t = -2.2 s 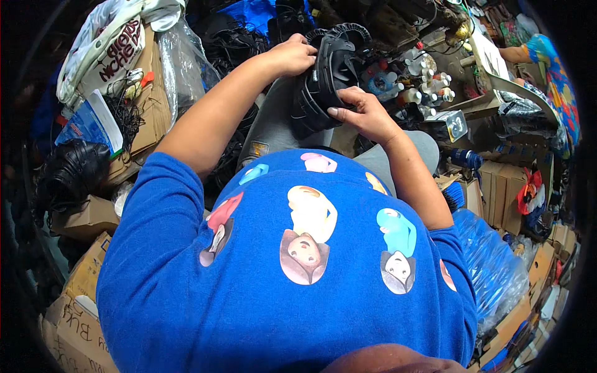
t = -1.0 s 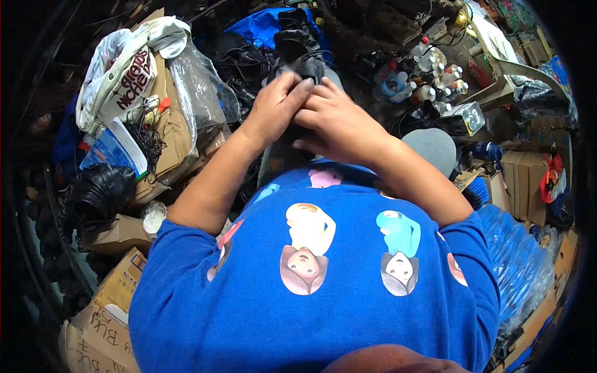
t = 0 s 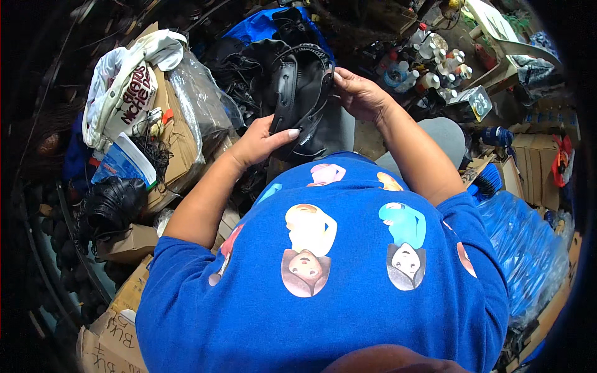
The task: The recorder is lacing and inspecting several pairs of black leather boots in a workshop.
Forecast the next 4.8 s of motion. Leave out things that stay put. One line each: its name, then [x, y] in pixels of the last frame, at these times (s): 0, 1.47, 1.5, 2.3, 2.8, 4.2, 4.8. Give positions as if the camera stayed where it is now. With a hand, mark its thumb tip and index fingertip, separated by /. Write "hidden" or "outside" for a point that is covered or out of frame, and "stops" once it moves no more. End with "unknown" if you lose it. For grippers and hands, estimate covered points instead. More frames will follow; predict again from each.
black leather boot uppers with laces: [300, 98] [306, 97] [304, 97] [307, 103] [303, 96] [304, 115] [311, 102]
left hand: [296, 133]/[299, 126] [263, 13]/[280, 10] [278, 5]/[294, 4] [303, 48]/[319, 44] [217, 68]/[218, 67] [302, 72]/[293, 64] [295, 53]/[296, 43]
right hand: [331, 73]/[315, 72] [331, 26]/[325, 16] [321, 27]/[315, 15] [314, 42]/[302, 32] [380, 90]/[386, 103] [304, 79]/[298, 74] [321, 35]/[313, 41]

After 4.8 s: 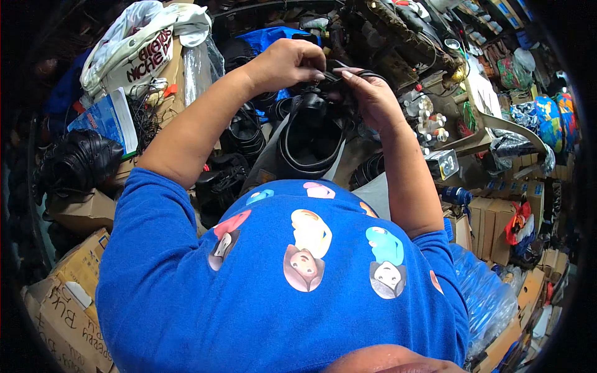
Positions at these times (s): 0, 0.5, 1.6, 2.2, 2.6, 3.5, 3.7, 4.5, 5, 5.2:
black leather boot uppers with laces: [314, 126] [318, 129] [311, 125] [297, 116] [100, 139] [44, 211] [42, 199] [49, 198] [69, 198] [69, 198]
left hand: [318, 79]/[322, 70] [330, 94]/[339, 82] [321, 74]/[324, 74] [313, 168]/[309, 139] [212, 115]/[176, 116] [73, 170]/[59, 188] [79, 163]/[66, 173] [52, 180]/[59, 187] [234, 117]/[232, 93] [308, 91]/[314, 81]
right hand: [347, 73]/[336, 74] [344, 74]/[348, 79] [334, 94]/[337, 95] [349, 127]/[343, 130] [345, 129]/[342, 136] [340, 133]/[341, 142] [337, 133]/[340, 141] [389, 125]/[383, 130] [452, 155]/[443, 151] [451, 173]/[441, 172]

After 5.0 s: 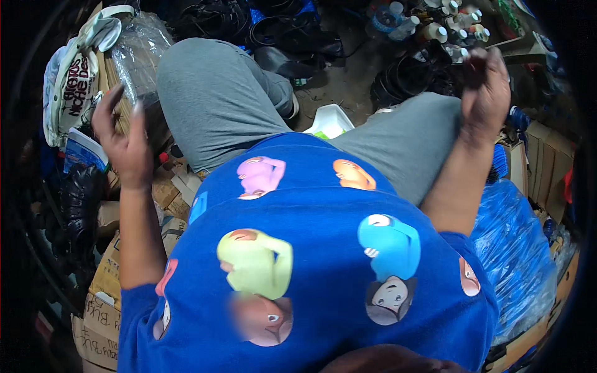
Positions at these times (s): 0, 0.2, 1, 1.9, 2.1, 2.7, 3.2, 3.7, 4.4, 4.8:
black leather boot uppers with laces: [297, 35] [297, 35] [302, 36] [434, 77] [444, 75] [386, 35] [466, 76] [458, 112] [451, 111] [443, 106]
black leather boot upper: [285, 63] [285, 63] [285, 63] [277, 65] [289, 65] [349, 34] [440, 41] hidden hidden hidden
left hand: [136, 105]/[120, 86] [217, 15]/[222, 0] [296, 51]/[307, 42] [308, 85]/[301, 70] [306, 77]/[298, 65] [341, 68]/[351, 44] [396, 63]/[397, 52] [432, 104]/[439, 71] [457, 41]/[457, 43] outside
right hand: [497, 55]/[482, 48] [500, 86]/[484, 83] [478, 76]/[466, 69] [464, 76]/[450, 67] [465, 66]/[451, 57] [417, 36]/[399, 33] [430, 147]/[451, 115] [431, 159]/[438, 155] [406, 171]/[429, 162] [400, 158]/[416, 128]

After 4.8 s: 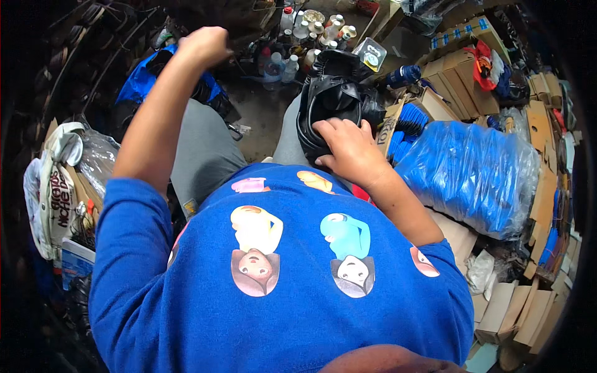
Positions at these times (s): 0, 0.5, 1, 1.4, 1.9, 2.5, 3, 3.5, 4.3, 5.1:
black leather boot uppers with laces: [333, 107] [302, 94] [306, 102] [316, 109] [318, 105] [327, 108] [332, 122] [335, 123] [337, 124] [340, 123]
left hand: [236, 46]/[226, 41] [315, 143]/[310, 111] [315, 162]/[324, 143] [310, 122]/[304, 119] [324, 168]/[318, 147] [348, 174]/[336, 151] [297, 100]/[303, 114] [308, 97]/[309, 109] [339, 70]/[337, 72] [463, 82]/[449, 74]
right hand: [323, 158]/[321, 132] [354, 110]/[350, 106] [333, 106]/[326, 96] [351, 107]/[341, 101] [359, 98]/[355, 93] [383, 81]/[375, 82] [396, 92]/[385, 92] [398, 95]/[388, 93] [406, 97]/[399, 97] [356, 81]/[351, 70]

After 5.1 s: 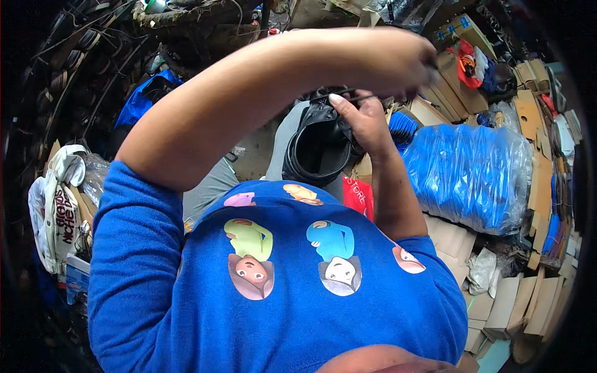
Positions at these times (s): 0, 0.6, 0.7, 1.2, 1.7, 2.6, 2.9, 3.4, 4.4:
black leather boot uppers with laces: [322, 138] [323, 138] [321, 137] [320, 133] [311, 139] [313, 139] [313, 147] [317, 138] [314, 135]
left hand: [433, 85]/[421, 79] [363, 85]/[346, 104] [359, 73]/[342, 103] [302, 36]/[311, 39] [252, 96]/[245, 105] [296, 113]/[295, 103] [312, 137]/[309, 130] [329, 104]/[342, 94] [322, 100]/[325, 77]
right hand: [337, 97]/[332, 87] [355, 110]/[354, 98] [356, 99]/[357, 91] [364, 120]/[366, 124] [365, 156]/[352, 176] [339, 111]/[331, 107] [318, 118]/[311, 113] [345, 96]/[329, 98] [337, 96]/[336, 95]

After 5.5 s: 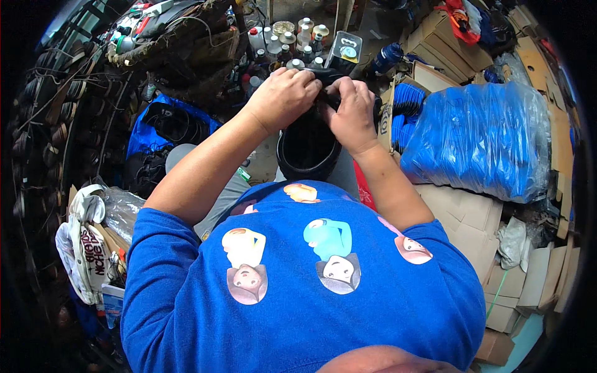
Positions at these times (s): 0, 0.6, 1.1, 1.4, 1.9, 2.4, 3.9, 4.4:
black leather boot uppers with laces: [312, 135] [309, 129] [309, 128] [313, 129] [313, 130] [324, 128] hidden [96, 326]
left hand: [308, 100]/[317, 86] [313, 84]/[311, 90] [311, 90]/[309, 88] [316, 88]/[312, 83] [298, 91]/[309, 84] [313, 98]/[323, 82] unknown
right hand: [327, 101]/[333, 90] [326, 99]/[326, 91] [317, 98]/[324, 94] [324, 86]/[323, 94] [327, 99]/[326, 102] [355, 126]/[353, 125] [328, 92]/[340, 96] [327, 91]/[342, 94]

